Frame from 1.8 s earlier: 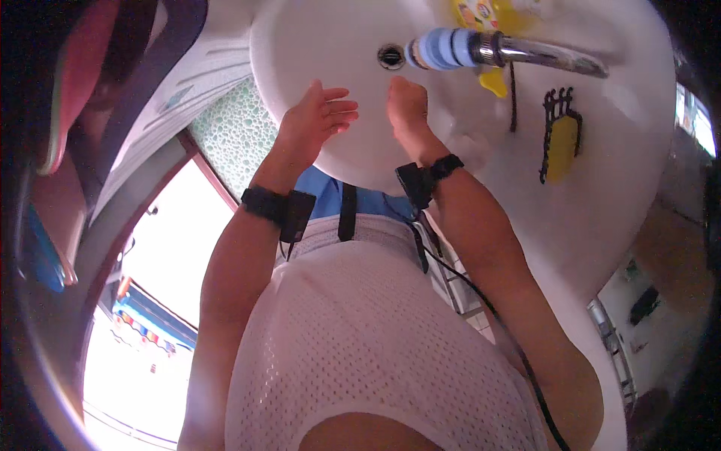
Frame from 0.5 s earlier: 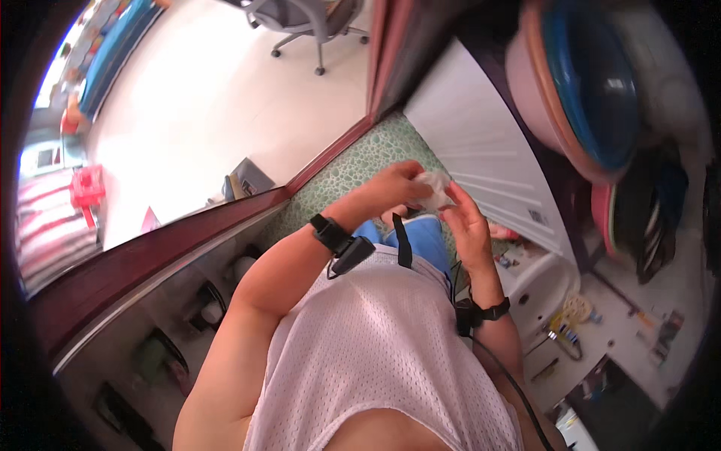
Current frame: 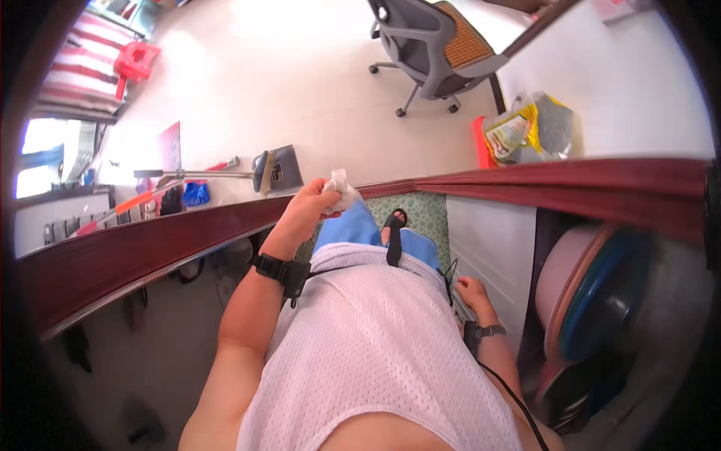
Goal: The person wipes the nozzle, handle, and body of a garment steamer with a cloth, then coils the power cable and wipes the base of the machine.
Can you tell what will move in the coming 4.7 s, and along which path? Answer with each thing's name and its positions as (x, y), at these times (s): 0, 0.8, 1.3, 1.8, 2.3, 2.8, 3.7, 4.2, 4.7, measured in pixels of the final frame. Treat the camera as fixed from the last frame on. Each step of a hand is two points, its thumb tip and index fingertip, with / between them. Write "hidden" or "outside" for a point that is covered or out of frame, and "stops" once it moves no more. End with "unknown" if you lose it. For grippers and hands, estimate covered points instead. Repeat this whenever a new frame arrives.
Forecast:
white cloth: (340, 193) (287, 27) (227, 126) (172, 110) (134, 101) (103, 88) (72, 119) (64, 139) (63, 150)
left hand: (338, 193)/(342, 187) (287, 27)/(293, 28) (224, 130)/(224, 132) (252, 116)/(255, 119) (131, 101)/(135, 101) (101, 89)/(102, 91) (69, 121)/(71, 122) (63, 141)/(64, 140) (61, 154)/(62, 153)
right hand: (457, 285)/(459, 281) (412, 125)/(413, 133) (370, 45)/(375, 50) outside (235, 10)/(238, 13) (176, 28)/(179, 28) (73, 116)/(74, 117) (64, 139)/(65, 139) (61, 149)/(64, 151)

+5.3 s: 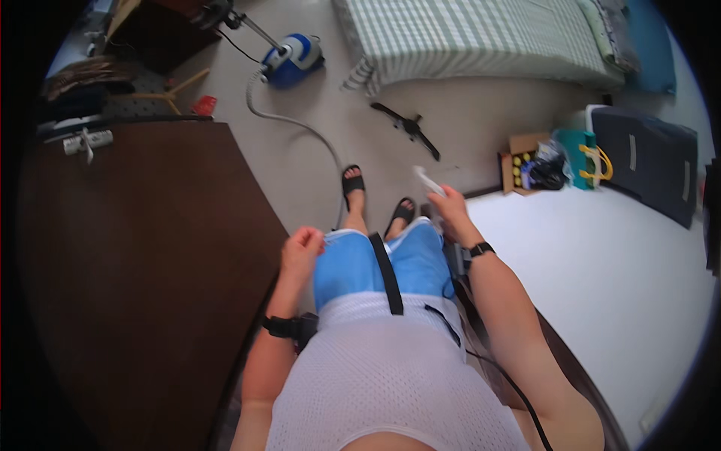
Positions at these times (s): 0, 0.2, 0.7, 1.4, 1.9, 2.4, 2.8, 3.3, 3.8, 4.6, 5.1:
white cloth: (429, 184) (441, 183) (436, 176) (413, 150) (401, 161) (395, 160) (424, 98) (330, 126) (381, 153) (403, 137) (382, 101)
black steamer hanger with clips: (409, 126) (409, 126) (409, 126) (410, 129) (393, 135) (367, 118) (305, 109) (314, 95) (354, 74) (382, 77) (378, 70)
left hand: (319, 232)/(322, 237) (329, 220)/(331, 225) (371, 220)/(372, 226) (394, 197)/(398, 200) (378, 170)/(379, 173) (325, 112)/(362, 109) (274, 89)/(314, 78) (251, 91)/(320, 59) (303, 54)/(358, 61) (331, 44)/(380, 55) (339, 50)/(400, 43)
right hand: (429, 196)/(430, 191) (444, 181)/(446, 188) (440, 174)/(443, 169) (419, 144)/(424, 141) (403, 163)/(406, 153) (392, 169)/(398, 150) (458, 107)/(442, 84) (353, 185)/(311, 150) (393, 215)/(368, 166) (420, 174)/(392, 155) (392, 90)/(404, 45)

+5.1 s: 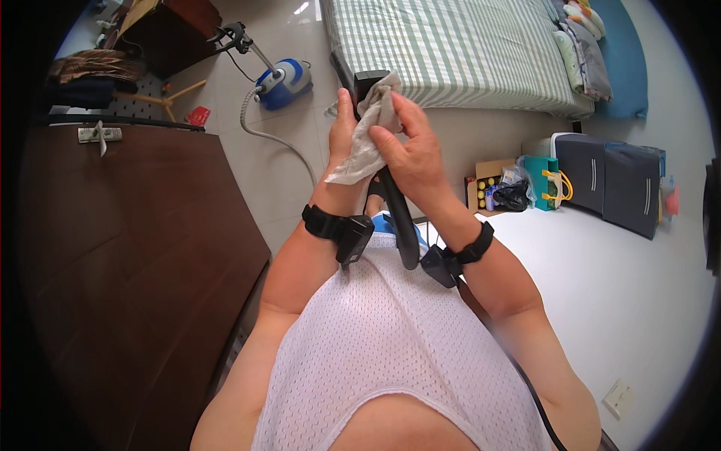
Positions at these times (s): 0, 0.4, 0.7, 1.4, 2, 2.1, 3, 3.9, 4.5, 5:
white cloth: (370, 133) (386, 143) (416, 140) (368, 137) (367, 159) (362, 156) (353, 197) (354, 172) (373, 205) (360, 175)
black steamer hanger with clips: (367, 107) (377, 120) (387, 123) (372, 116) (368, 113) (364, 111) (326, 114) (332, 115) (331, 104) (334, 106)
left hand: (340, 89)/(385, 88) (350, 98)/(382, 99) (363, 90)/(397, 101) (346, 90)/(380, 100) (342, 84)/(364, 103) (338, 84)/(361, 103) (296, 85)/(319, 98) (292, 92)/(321, 94) (290, 92)/(325, 98) (298, 88)/(341, 99)
right hand: (377, 126)/(388, 93) (387, 118)/(387, 118) (404, 130)/(395, 117) (385, 128)/(379, 120) (376, 155)/(387, 158) (378, 149)/(389, 159) (367, 195)/(380, 186) (361, 169)/(369, 177) (382, 205)/(382, 204) (370, 171)/(371, 165)

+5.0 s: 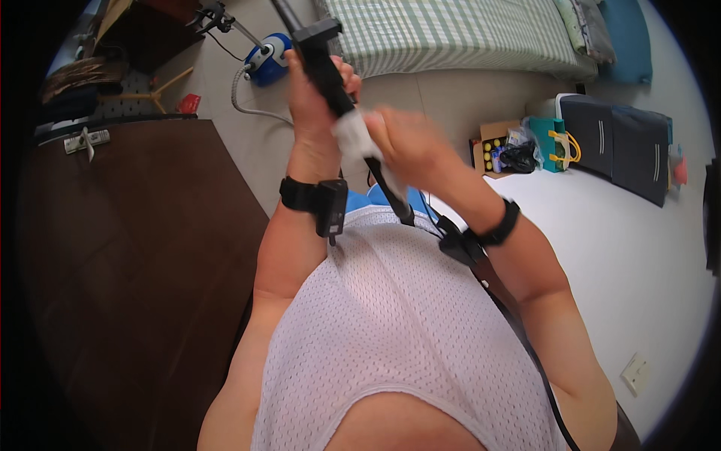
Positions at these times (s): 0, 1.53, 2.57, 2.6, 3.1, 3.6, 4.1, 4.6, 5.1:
white cloth: (357, 138) (392, 174) (332, 122) (331, 121) (305, 81) (323, 112) (322, 102) (344, 111) (352, 90)
black steamer hanger with clips: (321, 68) (269, 82) (295, 82) (291, 82) (321, 58) (333, 76) (352, 115) (357, 130) (350, 124)
left hand: (280, 54)/(328, 59) (256, 67)/(269, 67) (259, 81)/(300, 75) (261, 82)/(306, 75) (269, 63)/(325, 49) (293, 76)/(341, 74) (359, 131)/(374, 120) (358, 145)/(377, 128) (370, 145)/(368, 119)
right hand: (367, 132)/(367, 125) (407, 180)/(398, 147) (349, 149)/(342, 116) (347, 143)/(339, 111) (324, 108)/(302, 69) (345, 114)/(324, 93) (327, 96)/(319, 76) (344, 102)/(339, 88) (370, 86)/(360, 57)

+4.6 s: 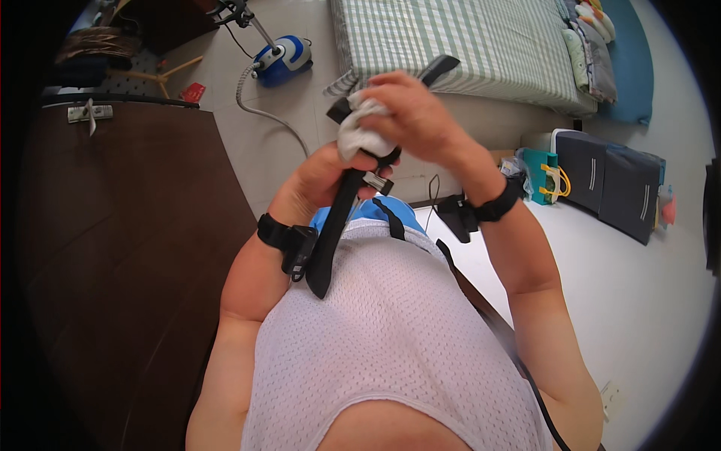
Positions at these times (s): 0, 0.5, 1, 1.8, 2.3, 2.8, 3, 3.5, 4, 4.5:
white cloth: (363, 129) (375, 110) (353, 142) (370, 152) (359, 149) (374, 146) (393, 142) (387, 116) (391, 117) (373, 74)
black steamer hanger with clips: (372, 149) (365, 141) (360, 157) (358, 152) (371, 174) (352, 129) (363, 131) (356, 119) (336, 101) (354, 103)
left hand: (371, 164)/(391, 150) (381, 165)/(382, 139) (363, 174)/(375, 163) (362, 168)/(372, 129) (370, 191)/(378, 169) (347, 161)/(338, 101) (343, 133)/(318, 92) (343, 102)/(367, 110) (315, 86)/(339, 86) (330, 89)/(351, 86)
right hand: (365, 120)/(361, 105) (394, 109)/(388, 79) (364, 126)/(369, 126) (370, 143)/(374, 129) (363, 129)/(372, 125) (375, 152)/(373, 134) (396, 152)/(390, 133) (392, 134)/(390, 106) (390, 126)/(395, 91) (378, 75)/(374, 61)

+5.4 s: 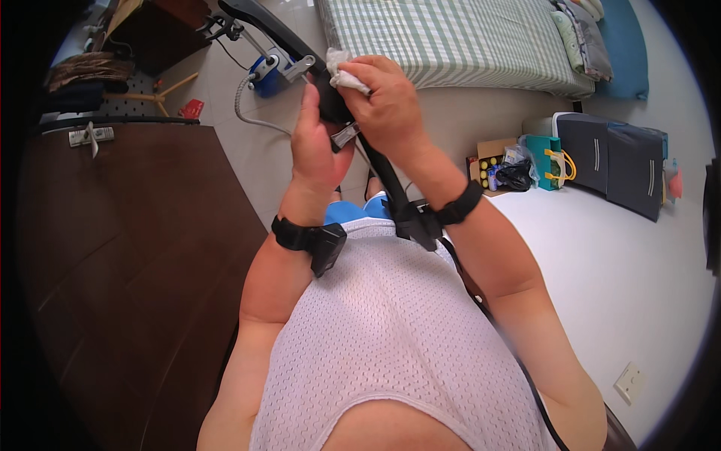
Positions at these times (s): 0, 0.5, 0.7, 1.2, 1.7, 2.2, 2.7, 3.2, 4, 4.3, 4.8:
white cloth: (346, 72) (338, 78) (331, 120) (403, 40) (339, 113) (373, 114) (401, 90) (371, 131) (384, 164) (350, 165) (356, 189)
black steamer hanger with clips: (335, 99) (335, 108) (330, 99) (344, 100) (329, 169) (353, 205) (363, 211) (350, 208) (334, 202) (330, 203) (348, 229)
left hand: (299, 87)/(338, 76) (304, 99)/(334, 81) (300, 101)/(328, 88) (336, 95)/(345, 66) (326, 161)/(342, 140) (356, 197)/(367, 177) (361, 206)/(381, 179) (333, 187)/(367, 167) (308, 181)/(348, 170) (305, 168)/(355, 190) (343, 189)/(357, 236)
right hand: (344, 86)/(344, 69) (344, 79)/(339, 69) (334, 123)/(329, 115) (397, 25)/(395, 15) (347, 134)/(336, 111) (375, 127)/(368, 111) (395, 96)/(394, 76) (374, 145)/(362, 128) (383, 173)/(372, 167) (363, 179)/(349, 151) (371, 203)/(357, 187)

